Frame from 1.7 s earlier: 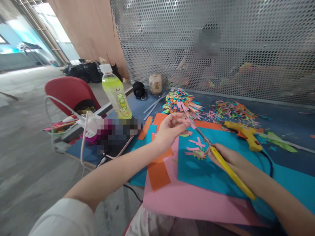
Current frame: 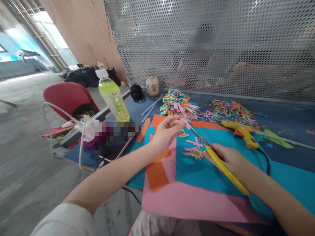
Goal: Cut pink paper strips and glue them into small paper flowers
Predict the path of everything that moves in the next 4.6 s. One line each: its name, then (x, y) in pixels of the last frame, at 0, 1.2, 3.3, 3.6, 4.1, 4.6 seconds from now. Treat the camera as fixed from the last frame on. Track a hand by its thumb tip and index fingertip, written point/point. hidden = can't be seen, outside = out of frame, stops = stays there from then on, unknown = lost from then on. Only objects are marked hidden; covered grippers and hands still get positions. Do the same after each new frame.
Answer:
yellow-handled scissors: (213, 154) (214, 149) (220, 140) (220, 141) (224, 143) (217, 149)
small pink paper sheet: hidden hidden (165, 136) (162, 124) (183, 119) (178, 116)
short pink paper strip: (187, 124) (187, 131) (209, 150) stops
left hand: (187, 124)/(181, 118) (189, 129)/(184, 122) (169, 141)/(163, 127) (165, 127)/(162, 126) (191, 121)/(183, 121) (185, 119)/(179, 122)
right hand: (202, 152)/(209, 159) (203, 149)/(216, 156) (215, 138)/(222, 146) (215, 138)/(222, 145) (214, 139)/(219, 143) (207, 148)/(210, 152)

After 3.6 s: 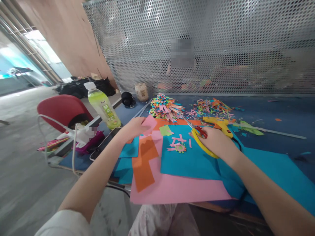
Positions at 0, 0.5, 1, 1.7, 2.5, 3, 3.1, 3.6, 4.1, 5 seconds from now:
yellow-handled scissors: (199, 134) (200, 135) (196, 141) (194, 143) stops
small pink paper sheet: (149, 125) (162, 118) (158, 116) (159, 118) (160, 117) (160, 118) (160, 118) (161, 118) (162, 120) (164, 121)
left hand: (151, 127)/(149, 127) (168, 119)/(164, 120) (162, 118)/(161, 121) (164, 119)/(162, 123) (164, 119)/(163, 123) (163, 118)/(164, 122) (163, 118)/(164, 121) (165, 119)/(166, 123) (167, 120)/(167, 123) (170, 123)/(169, 126)
right hand: (194, 132)/(201, 138) (191, 133)/(196, 136) (186, 142)/(191, 145) (185, 143)/(192, 147) stops

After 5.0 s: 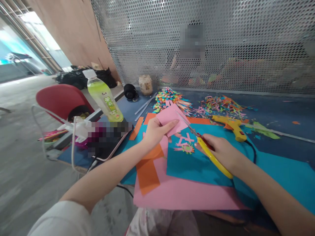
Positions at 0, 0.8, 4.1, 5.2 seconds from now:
yellow-handled scissors: (203, 144) (202, 143) (206, 139) (207, 135)
small pink paper sheet: (173, 119) (178, 127) (156, 146) (156, 146)
left hand: (180, 121)/(178, 124) (187, 129)/(181, 132) unknown
right hand: (193, 144)/(204, 149) (194, 144)/(202, 148) (198, 136)/(207, 140) (200, 134)/(207, 137)

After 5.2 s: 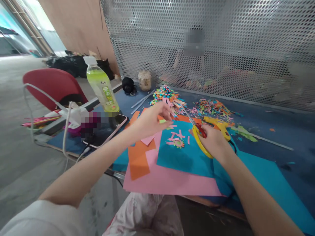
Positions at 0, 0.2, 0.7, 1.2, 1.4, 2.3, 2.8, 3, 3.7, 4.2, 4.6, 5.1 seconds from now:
yellow-handled scissors: (198, 132) (198, 132) (195, 135) (197, 135) (196, 136) (194, 141) stops
long pink paper strip: (172, 126) (172, 126) (173, 127) (171, 111) (161, 105) (160, 106) (161, 106) (162, 106) stops
right hand: (191, 131)/(198, 135) (192, 131)/(198, 135) (190, 134)/(196, 137) (189, 133)/(195, 137) (188, 136)/(194, 141) (185, 141)/(191, 146) (186, 143)/(192, 146) (186, 141)/(192, 146) (186, 141)/(194, 147) stops

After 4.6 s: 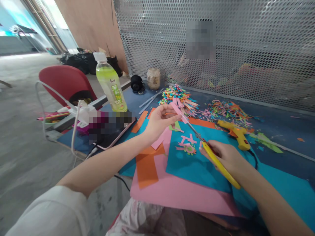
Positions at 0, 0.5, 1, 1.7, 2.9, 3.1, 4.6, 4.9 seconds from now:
long pink paper strip: (179, 112) (180, 114) (182, 115) (183, 117) (186, 119) (186, 120) (190, 126) (182, 115)
left hand: (183, 117)/(175, 110) (183, 113)/(178, 118) (185, 116)/(180, 120) (187, 117)/(182, 122) (189, 119)/(184, 124) (190, 121)/(184, 125) (193, 127)/(189, 131) (184, 115)/(181, 120)
right hand: (199, 148)/(208, 156) (198, 148)/(208, 156) (199, 148)/(206, 155) (198, 148)/(206, 155) (197, 148)/(205, 155) (198, 147)/(205, 155) (200, 143)/(209, 152) (201, 143)/(209, 150)

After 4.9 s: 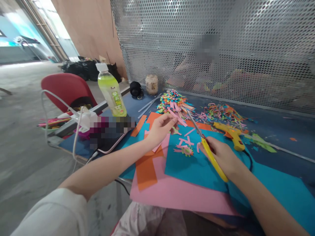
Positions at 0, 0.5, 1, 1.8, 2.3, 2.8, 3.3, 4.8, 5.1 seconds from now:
left hand: (180, 118)/(177, 123) (176, 115)/(174, 118) (175, 115)/(172, 117) (176, 116)/(175, 118) (176, 116)/(175, 118) (176, 115)/(174, 118) (177, 116)/(176, 120) (181, 119)/(178, 123) (181, 119)/(177, 122)
right hand: (197, 145)/(205, 151) (194, 149)/(201, 155) (195, 151)/(201, 156) (194, 150)/(201, 156) (194, 150)/(202, 157) (195, 150)/(201, 157) (195, 149)/(201, 156) (194, 148)/(199, 154) (192, 149)/(198, 154)

